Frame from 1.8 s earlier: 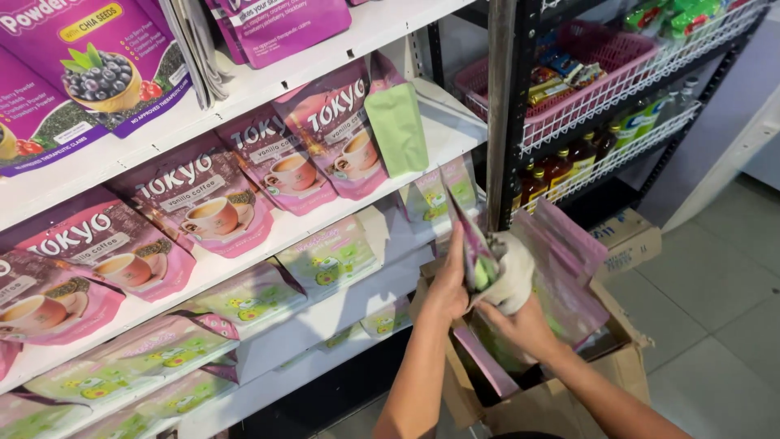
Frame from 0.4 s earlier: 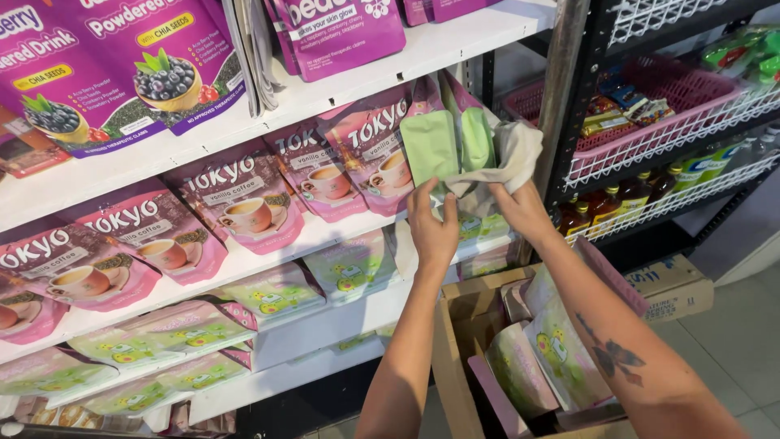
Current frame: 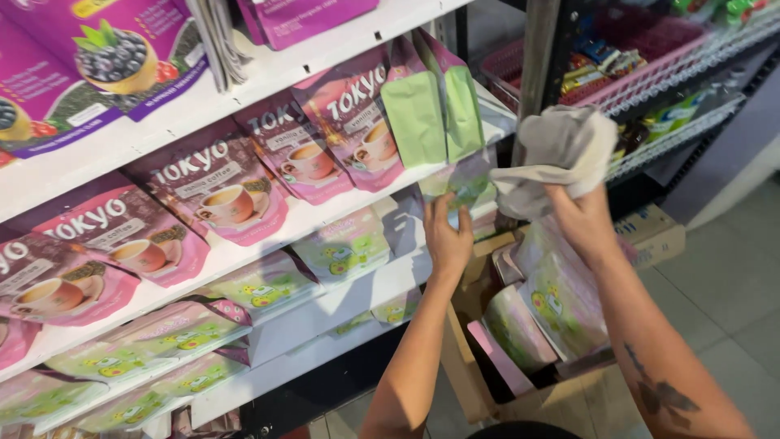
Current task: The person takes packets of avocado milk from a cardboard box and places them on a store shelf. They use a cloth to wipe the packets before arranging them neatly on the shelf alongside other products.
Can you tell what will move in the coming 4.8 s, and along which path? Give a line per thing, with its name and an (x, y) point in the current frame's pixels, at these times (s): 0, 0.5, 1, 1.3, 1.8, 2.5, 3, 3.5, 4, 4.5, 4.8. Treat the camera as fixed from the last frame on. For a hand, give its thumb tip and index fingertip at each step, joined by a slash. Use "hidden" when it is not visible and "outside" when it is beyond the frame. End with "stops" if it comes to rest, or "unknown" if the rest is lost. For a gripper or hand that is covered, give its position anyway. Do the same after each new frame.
beige cloth: (558, 156) (629, 285) (562, 285) (536, 240) (508, 209) (505, 244) (442, 287) (457, 311) (550, 308) (557, 300) (492, 285)
pink and green avocado milk packet: (561, 290) (555, 308) (532, 308) (504, 299) (491, 300) (484, 303) (495, 283) (484, 275) (479, 286) (499, 279) (487, 266)
left hand: (461, 207)/(450, 193) (567, 360)/(539, 291) (499, 295)/(483, 282) (445, 281)/(476, 277) (442, 313)/(471, 306) (460, 296)/(483, 296) (448, 296)/(468, 294) (449, 293)/(457, 283) (435, 286)/(456, 284) (446, 285)/(447, 278) (466, 282)/(491, 284)
right hand: (546, 181)/(548, 160) (609, 301)/(622, 289) (567, 314)/(568, 297) (545, 271)/(534, 255) (496, 257)/(504, 225) (492, 268)/(521, 257) (450, 324)/(464, 280) (460, 345)/(482, 304) (555, 284)/(540, 290) (550, 282)/(546, 277) (492, 305)/(505, 296)

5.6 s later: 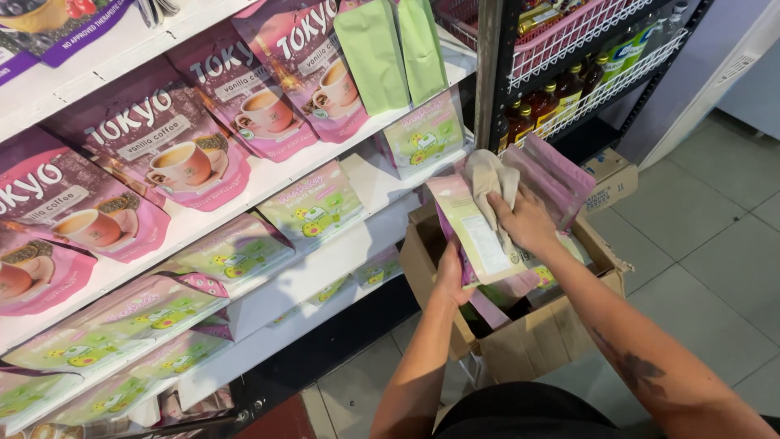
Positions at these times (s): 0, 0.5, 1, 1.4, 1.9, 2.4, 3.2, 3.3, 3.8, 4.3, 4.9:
beige cloth: (492, 185) (495, 212) (550, 176) (550, 77) outside outside (699, 151) (700, 167) (643, 187) (461, 219) (440, 242)
pink and green avocado milk packet: (472, 229) (467, 229) (498, 133) (503, 49) outside (443, 18) stops
pink and green avocado milk packet: (539, 185) (539, 185) (539, 185) (539, 185) (539, 185) (539, 185) (528, 198) (529, 195) (498, 210) (472, 273) (457, 272)
left hand: (457, 232)/(481, 230) (457, 216)/(482, 221) (482, 140)/(477, 133) (422, 72)/(385, 53) (391, 61)/(385, 70) (393, 76)/(370, 66) (558, 237)/(530, 216) (555, 236)/(530, 214) (466, 218)/(481, 216) (434, 256)/(453, 244) (422, 241)/(431, 229)
right hand: (491, 199)/(500, 186) (493, 222)/(495, 212) (509, 211)/(525, 184) (499, 133)/(514, 120) (435, 78)/(456, 34) (475, 81)/(484, 59) (623, 203)/(636, 188) (619, 221)/(630, 207) (553, 258)/(566, 222) (450, 238)/(459, 207) (448, 249)/(477, 211)

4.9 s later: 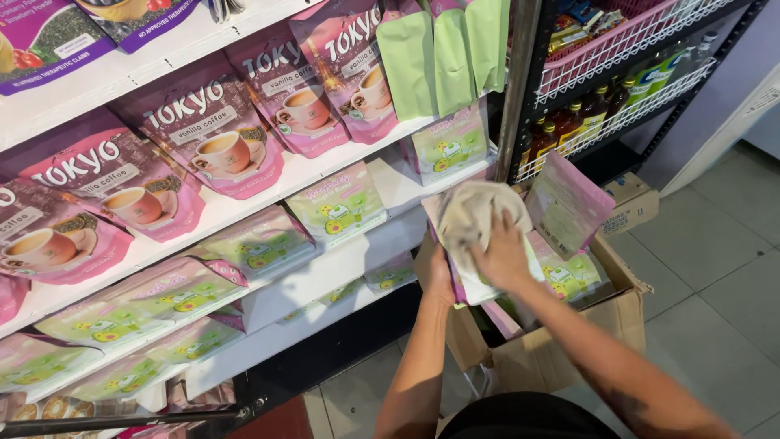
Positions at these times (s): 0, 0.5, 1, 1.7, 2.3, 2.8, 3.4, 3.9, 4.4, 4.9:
beige cloth: (479, 213) (524, 275) (487, 226) (494, 207) (480, 215) (544, 269) stops
pink and green avocado milk packet: (489, 43) (489, 43) (489, 43) (489, 43) (489, 43) (489, 43) (489, 43) outside (562, 94) (518, 185)
pink and green avocado milk packet: (478, 262) (462, 237) (452, 213) (461, 242) (465, 248) (477, 212) (465, 156) (481, 158) (514, 192) (529, 239)
left hand: (444, 235)/(453, 225) (422, 227)/(444, 220) (449, 223)/(459, 222) (440, 239)/(453, 226) (457, 219)/(464, 217) (456, 209)/(454, 216) (442, 174)/(441, 174) (454, 174)/(459, 173) (474, 182)/(496, 192) (462, 185)/(482, 187)
right hand: (469, 243)/(498, 209) (523, 257)/(513, 250) (493, 257)/(500, 235) (488, 221)/(493, 206) (463, 240)/(484, 203) (516, 211)/(496, 206) (506, 91)/(510, 63) outside (650, 88)/(653, 90) (600, 199)/(603, 196)

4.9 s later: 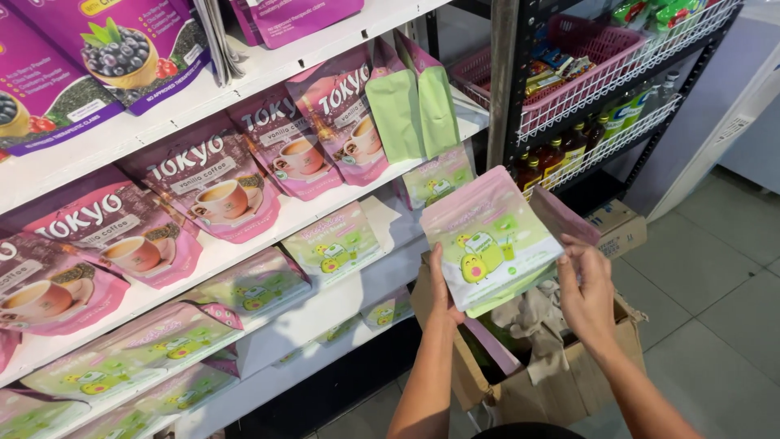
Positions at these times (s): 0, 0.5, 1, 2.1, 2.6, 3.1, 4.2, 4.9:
pink and green avocado milk packet: (395, 112) (395, 112) (395, 112) (423, 122) (422, 286) (388, 375) (288, 375) (270, 351)
pink and green avocado milk packet: (436, 106) (436, 106) (436, 106) (459, 74) hidden hidden hidden hidden
pink and green avocado milk packet: (490, 240) (495, 263) (458, 248) (426, 263) hidden hidden hidden hidden
pink and green avocado milk packet: (502, 296) (473, 202) hidden hidden hidden hidden hidden hidden
left hand: (435, 243)/(457, 243) (444, 256)/(450, 256) (410, 238)/(414, 231) (377, 254)/(386, 248) (370, 290)/(375, 277) (324, 374)/(331, 359) (244, 365)/(256, 354) (213, 314)/(224, 306)
right hand: (564, 255)/(568, 251) (504, 222)/(496, 217) (459, 178)/(460, 161) (504, 93)/(513, 90) (493, 271)/(482, 266) (450, 348)/(446, 319) (343, 354)/(337, 351) (317, 313)/(310, 307)

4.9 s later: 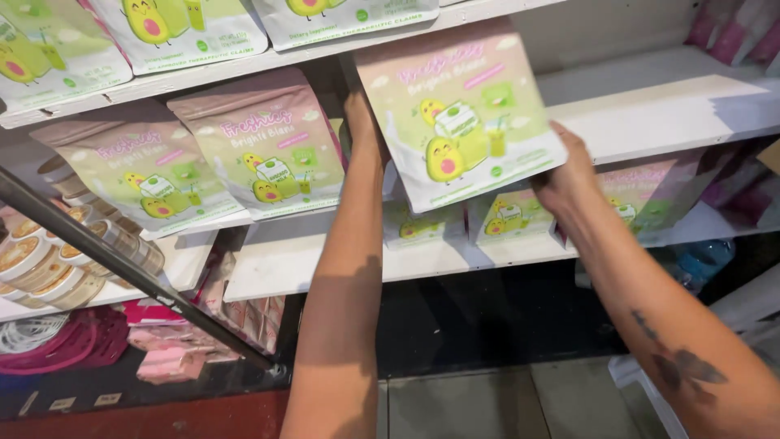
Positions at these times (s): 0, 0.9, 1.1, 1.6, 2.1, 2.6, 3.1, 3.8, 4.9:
pink and green avocado milk packet: (458, 116) (470, 104) (450, 110) (446, 123) (436, 120) (439, 120) (436, 113) (437, 119) (421, 122)
left hand: (366, 78)/(383, 79) (461, 136)/(397, 99) (470, 172)/(384, 126) (464, 181)/(391, 133) (453, 175)/(389, 139) (448, 175)/(395, 138) (446, 166)/(391, 132) (444, 170)/(393, 140) (426, 175)/(393, 143)
right hand: (542, 125)/(527, 116) (528, 109)/(517, 103) (503, 114)/(498, 110) (466, 143)/(497, 104) (480, 92)/(481, 85) (475, 97)/(505, 66) (453, 175)/(516, 100) (509, 67)/(476, 84) (434, 176)/(494, 111)

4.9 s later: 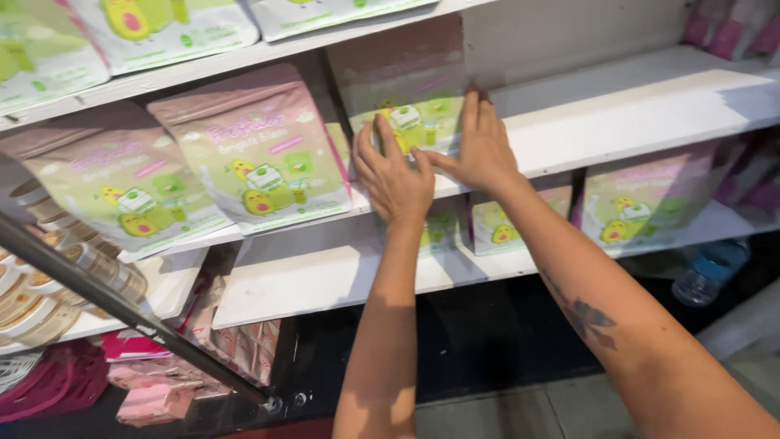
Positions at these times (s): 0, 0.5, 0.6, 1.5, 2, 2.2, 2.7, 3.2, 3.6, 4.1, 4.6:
left hand: (413, 152)/(377, 120) (452, 159)/(419, 118) (516, 155)/(481, 108) outside outside outside unknown
right hand: (421, 155)/(478, 85) (530, 152)/(574, 77) (628, 107)/(679, 17) outside unknown

